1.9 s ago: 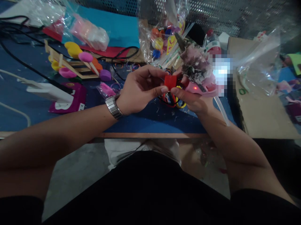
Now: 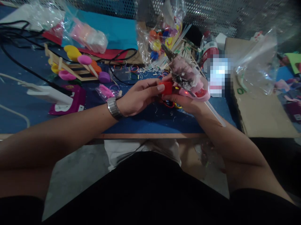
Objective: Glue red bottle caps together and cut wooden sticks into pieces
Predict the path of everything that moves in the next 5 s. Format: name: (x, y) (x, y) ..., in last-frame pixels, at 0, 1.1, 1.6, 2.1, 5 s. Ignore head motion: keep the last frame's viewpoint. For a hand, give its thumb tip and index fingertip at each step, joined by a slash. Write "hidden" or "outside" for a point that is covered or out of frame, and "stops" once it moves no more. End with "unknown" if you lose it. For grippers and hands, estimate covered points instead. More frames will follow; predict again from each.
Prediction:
pink hot glue gun: hidden (182, 83) (186, 78) (187, 78) (197, 63)
red bottle cap pair: (166, 88) (164, 93) (165, 89) (165, 85) (149, 63)
left hand: (167, 86)/(165, 93) (172, 96)/(166, 97) (171, 96)/(166, 89) (169, 92)/(165, 81) (153, 64)/(151, 53)

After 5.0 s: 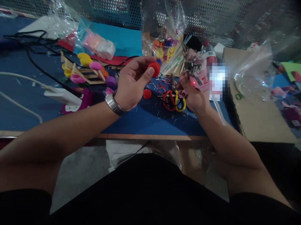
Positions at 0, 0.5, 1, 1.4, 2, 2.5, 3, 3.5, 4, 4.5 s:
pink hot glue gun: (197, 70) (197, 69) (190, 71) (187, 70) (182, 71) (165, 65) (123, 39) (126, 54) (127, 62) (128, 58)
red bottle cap pair: (154, 69) (154, 82) (154, 90) (155, 91) (159, 97) (163, 105) (163, 109) (163, 113) (164, 116) (156, 90)
left hand: (157, 70)/(155, 61) (157, 86)/(153, 92) (154, 93)/(155, 89) (152, 94)/(157, 88) (164, 100)/(162, 98) (167, 110)/(165, 105) (168, 115)/(166, 110) (168, 119)/(166, 114) (169, 121)/(166, 117) (167, 91)/(159, 89)
right hand: (179, 76)/(179, 79) (186, 70)/(180, 84) (172, 85)/(175, 74) (169, 91)/(171, 74) (176, 74)/(176, 75) (160, 75)/(165, 69) (131, 49)/(139, 50) unknown

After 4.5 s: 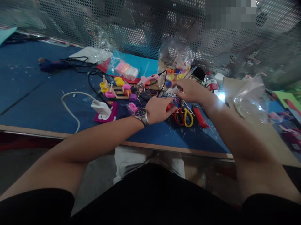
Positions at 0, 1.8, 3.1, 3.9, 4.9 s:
red bottle cap pair: (169, 107) hidden hidden (173, 97) (173, 97)
red and yellow scissors: (183, 114) (198, 99) (210, 98) (210, 99) (217, 100)
left hand: (177, 108)/(170, 105) (173, 111)/(172, 106) (177, 95)/(176, 94) unknown
right hand: (172, 92)/(171, 90) (200, 92)/(195, 88) (205, 92)/(202, 89) (204, 91)/(201, 88) (211, 90)/(206, 86)

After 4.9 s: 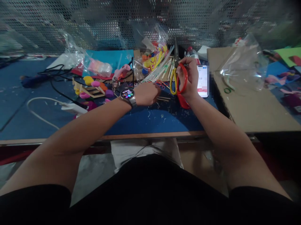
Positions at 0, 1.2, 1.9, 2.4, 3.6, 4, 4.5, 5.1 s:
red and yellow scissors: (178, 75) (156, 94) (150, 100) stops
thin wooden stick: (160, 97) (135, 74) (137, 82) (142, 85) (149, 75) (166, 55) (136, 89) (130, 86)
left hand: (154, 96)/(155, 96) (144, 74)/(150, 82) (144, 83)/(143, 87) (148, 89)/(148, 93) (148, 88)/(148, 91) (133, 74)/(142, 81) (145, 85)/(148, 94) (131, 71)/(139, 88)
right hand: (178, 67)/(177, 64) (159, 88)/(155, 89) (164, 83)/(166, 87) (148, 101)/(150, 102) (153, 90)/(155, 93) (165, 77)/(164, 78) (150, 99)/(154, 96) (158, 84)/(161, 84)

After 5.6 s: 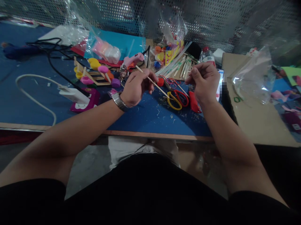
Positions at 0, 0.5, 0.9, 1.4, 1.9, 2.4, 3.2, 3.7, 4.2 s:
red and yellow scissors: (176, 98) (176, 98) (176, 98) (176, 98) (175, 98) (175, 96) (184, 69) (191, 70) hidden
thin wooden stick: (152, 81) (152, 82) (153, 82) (154, 80) (149, 77) (158, 79) (158, 74) (155, 73) (159, 78)
left hand: (152, 66)/(155, 81) (150, 69)/(155, 80) (154, 71)/(156, 82) (156, 65)/(156, 83) (156, 66)/(161, 76) (155, 68)/(164, 77) (158, 82)/(158, 78) (160, 70)/(154, 84) (163, 82)/(158, 87)
right hand: (191, 67)/(193, 69) (201, 62)/(202, 54) (184, 76)/(184, 77) (180, 80)/(178, 85) (172, 100)/(170, 91) (174, 99)/(173, 90) (182, 74)/(183, 62) (195, 68)/(183, 64) (189, 79)/(168, 84)

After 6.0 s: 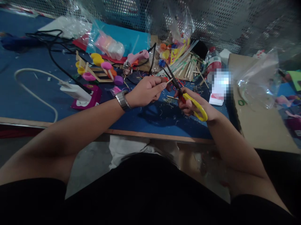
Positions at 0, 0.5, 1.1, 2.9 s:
left hand: (170, 84)/(160, 94) (170, 84)/(170, 88) (169, 85)/(169, 88) (170, 87)/(170, 98)

